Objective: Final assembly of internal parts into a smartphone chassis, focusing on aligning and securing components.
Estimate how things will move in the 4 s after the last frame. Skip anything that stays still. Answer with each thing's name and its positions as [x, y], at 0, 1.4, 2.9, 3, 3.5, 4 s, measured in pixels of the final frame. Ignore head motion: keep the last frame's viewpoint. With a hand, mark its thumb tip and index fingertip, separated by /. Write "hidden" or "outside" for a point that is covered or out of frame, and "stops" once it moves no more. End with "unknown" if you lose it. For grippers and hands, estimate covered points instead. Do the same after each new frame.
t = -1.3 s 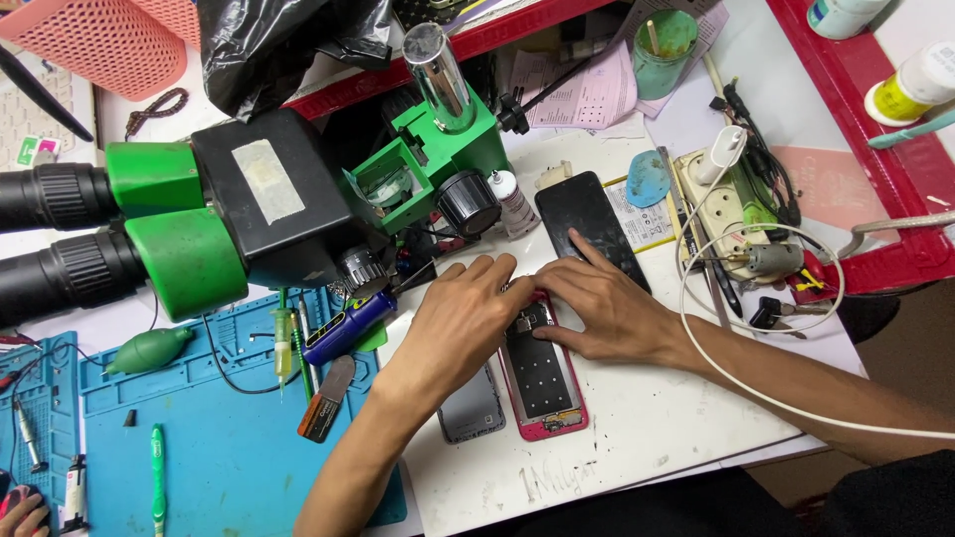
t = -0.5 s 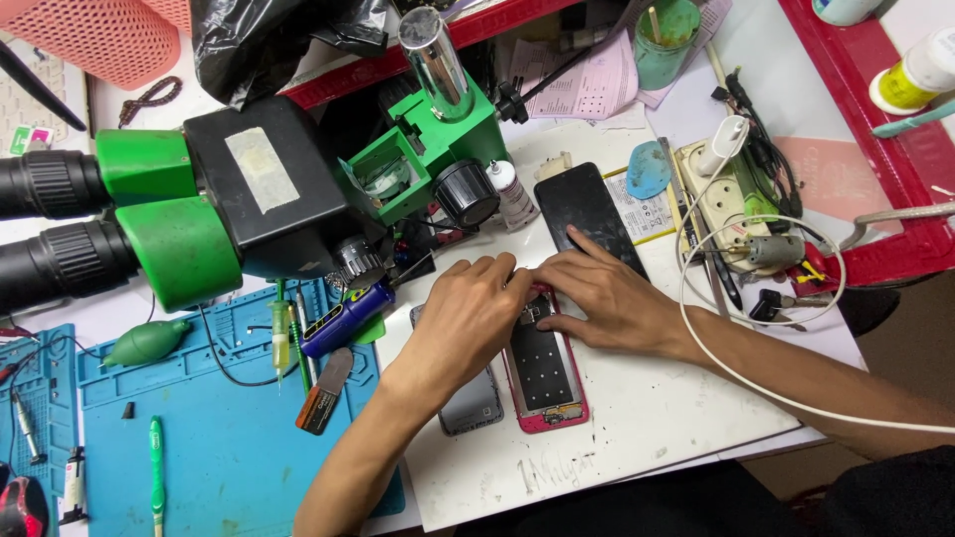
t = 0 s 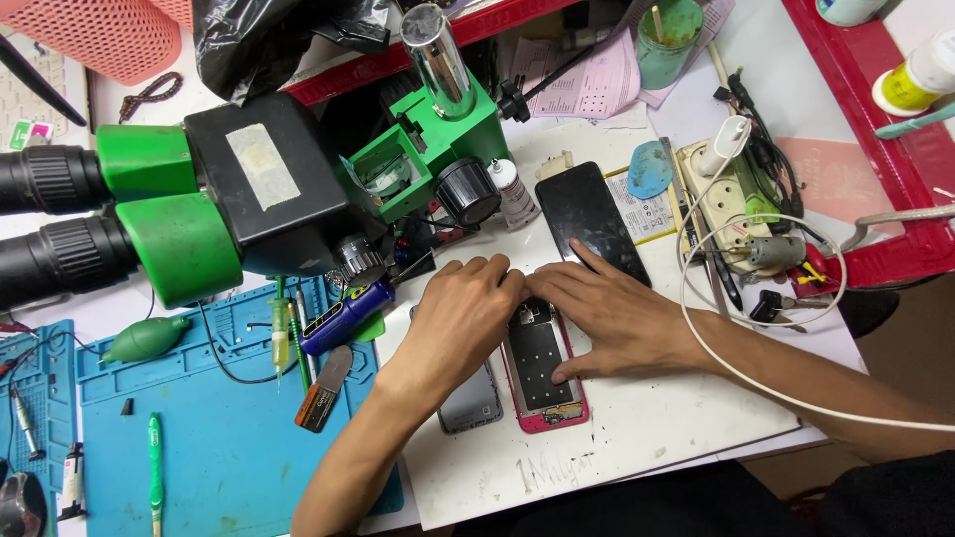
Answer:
left hand: [494, 295]/[505, 295] [510, 291]/[522, 282] [507, 296]/[524, 283] [508, 296]/[525, 282] [497, 297]/[517, 279] [477, 303]/[521, 273]
right hand: [547, 384]/[525, 292] [549, 362]/[538, 288] [577, 435]/[529, 299] [580, 433]/[531, 296] [582, 423]/[533, 287] [583, 422]/[535, 280]

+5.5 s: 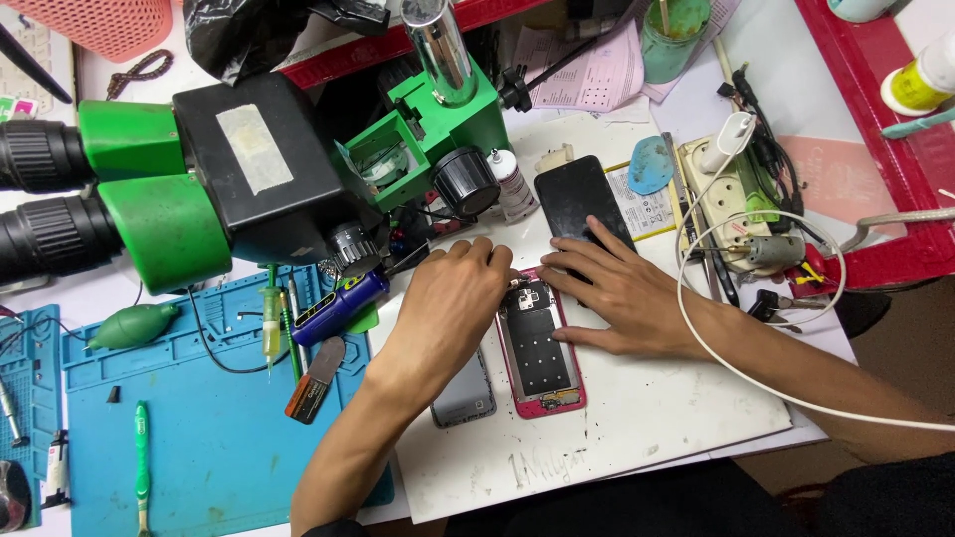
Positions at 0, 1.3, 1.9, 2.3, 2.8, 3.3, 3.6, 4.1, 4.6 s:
left hand: [497, 279]/[492, 275] [468, 310]/[494, 291] [501, 283]/[509, 277] [503, 290]/[513, 288] [515, 291]/[527, 289] [516, 292]/[533, 291] [513, 300]/[543, 289] [531, 309]/[581, 280] [523, 308]/[585, 278]
right hand: [554, 338]/[539, 279] [555, 314]/[553, 280] [557, 316]/[564, 289] [554, 326]/[567, 294] [555, 328]/[568, 294] [553, 329]/[564, 287] [552, 330]/[545, 272] [554, 334]/[561, 281] [557, 333]/[564, 283]

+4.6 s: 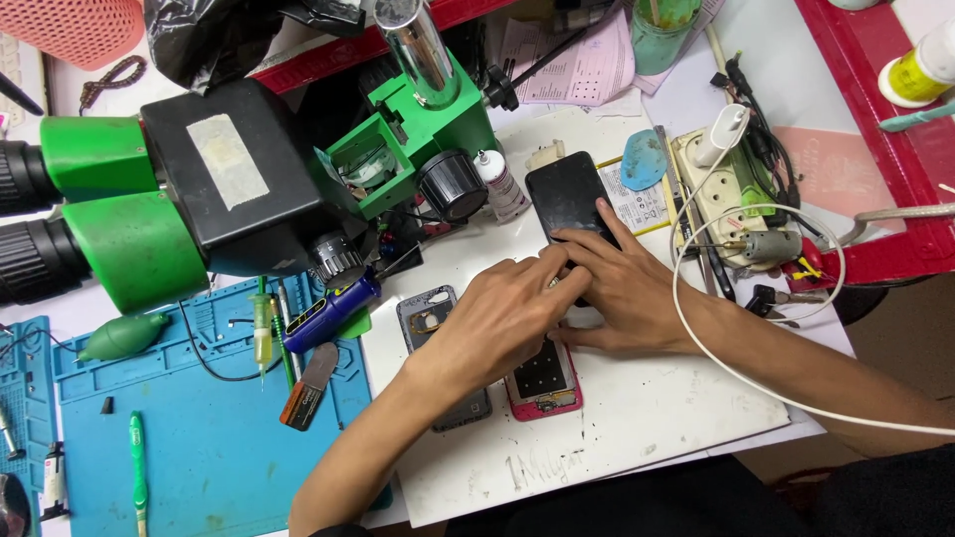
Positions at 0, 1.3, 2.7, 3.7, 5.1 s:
left hand: [516, 313]/[578, 282] [527, 297]/[569, 280] [527, 289]/[548, 284] [538, 295]/[550, 285] [546, 311]/[548, 286]

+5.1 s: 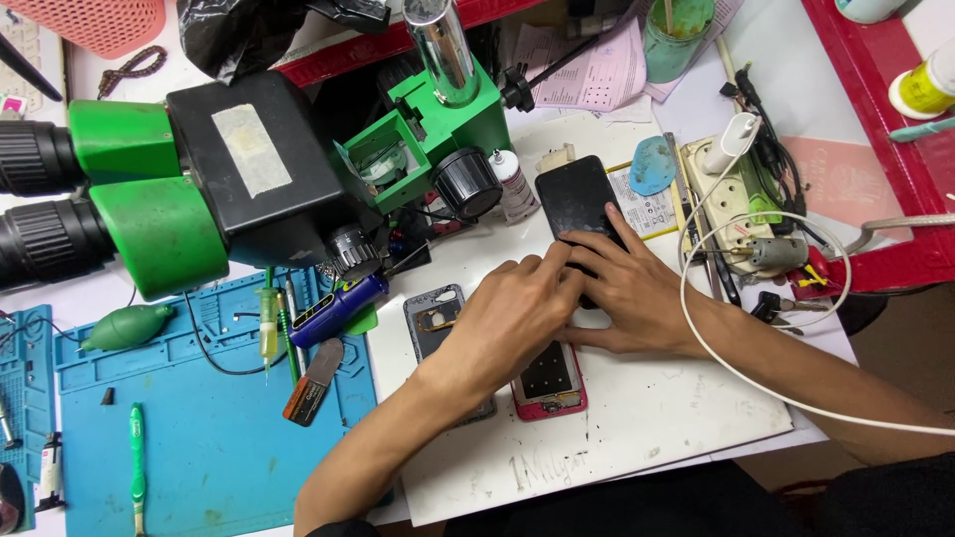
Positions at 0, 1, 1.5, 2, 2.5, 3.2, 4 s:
left hand: [555, 311]/[558, 285] [542, 291]/[549, 286] [536, 292]/[544, 280] [537, 299]/[547, 286] [534, 301]/[547, 283] [520, 295]/[540, 286] [529, 295]/[547, 286]

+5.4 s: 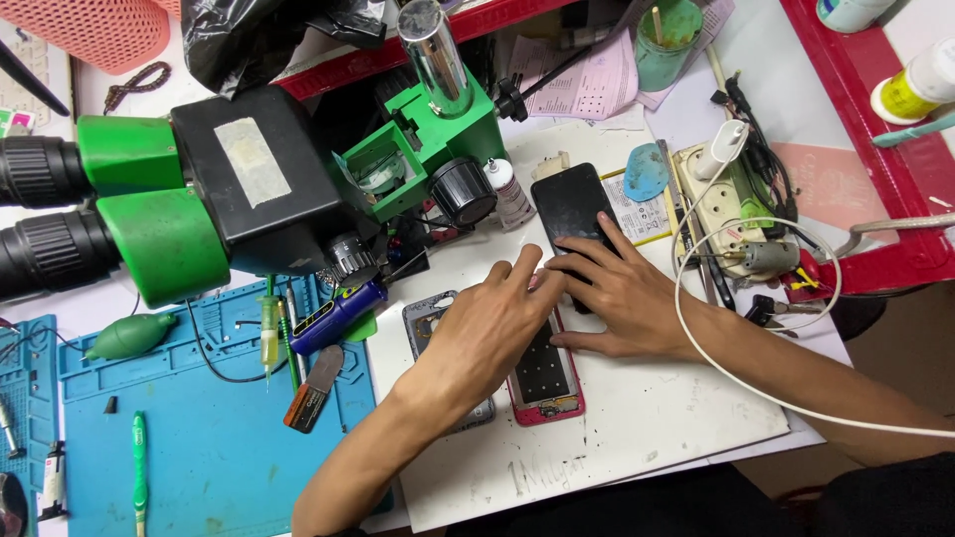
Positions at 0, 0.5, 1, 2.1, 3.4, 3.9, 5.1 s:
left hand: [514, 309]/[541, 287] [516, 314]/[541, 290] [520, 308]/[535, 287] [513, 297]/[518, 291] [505, 294]/[515, 293] [490, 299]/[502, 291] [478, 308]/[495, 298]
right hand: [550, 345]/[557, 290] [550, 345]/[556, 288] [551, 344]/[545, 284] [561, 308]/[567, 300] [554, 300]/[552, 295] [551, 310]/[553, 295] [551, 317]/[552, 303]

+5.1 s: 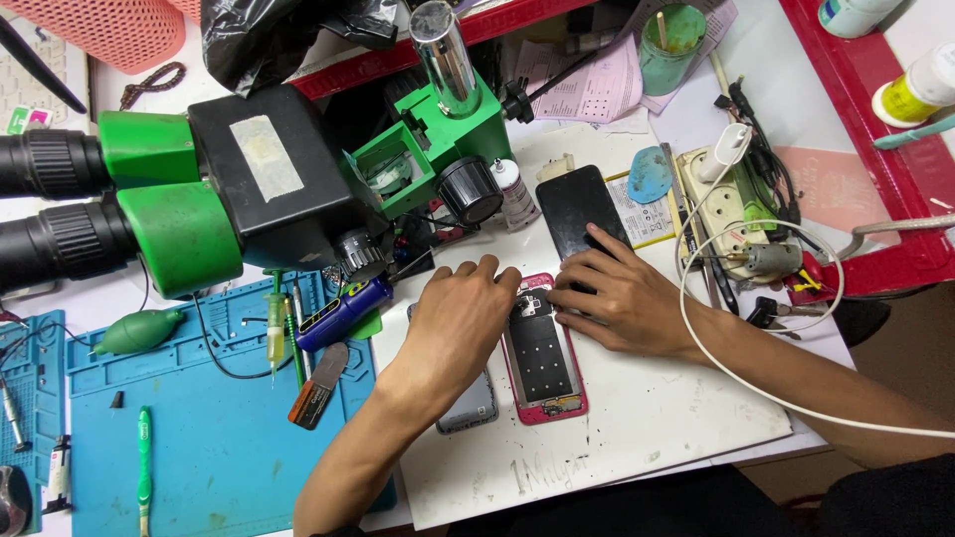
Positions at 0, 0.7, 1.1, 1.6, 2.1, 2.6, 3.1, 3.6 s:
left hand: [483, 307]/[500, 297] [490, 305]/[505, 297] [491, 301]/[504, 297] [465, 314]/[484, 299] [462, 315]/[470, 304] [463, 303]/[466, 293] [474, 304]/[474, 300] [438, 298]/[467, 290]
right hand: [555, 317]/[556, 303] [557, 315]/[557, 300] [556, 314]/[556, 301] [556, 316]/[556, 305] [555, 320]/[555, 312] [554, 350]/[556, 343] [552, 412]/[549, 381] [556, 420]/[537, 375]

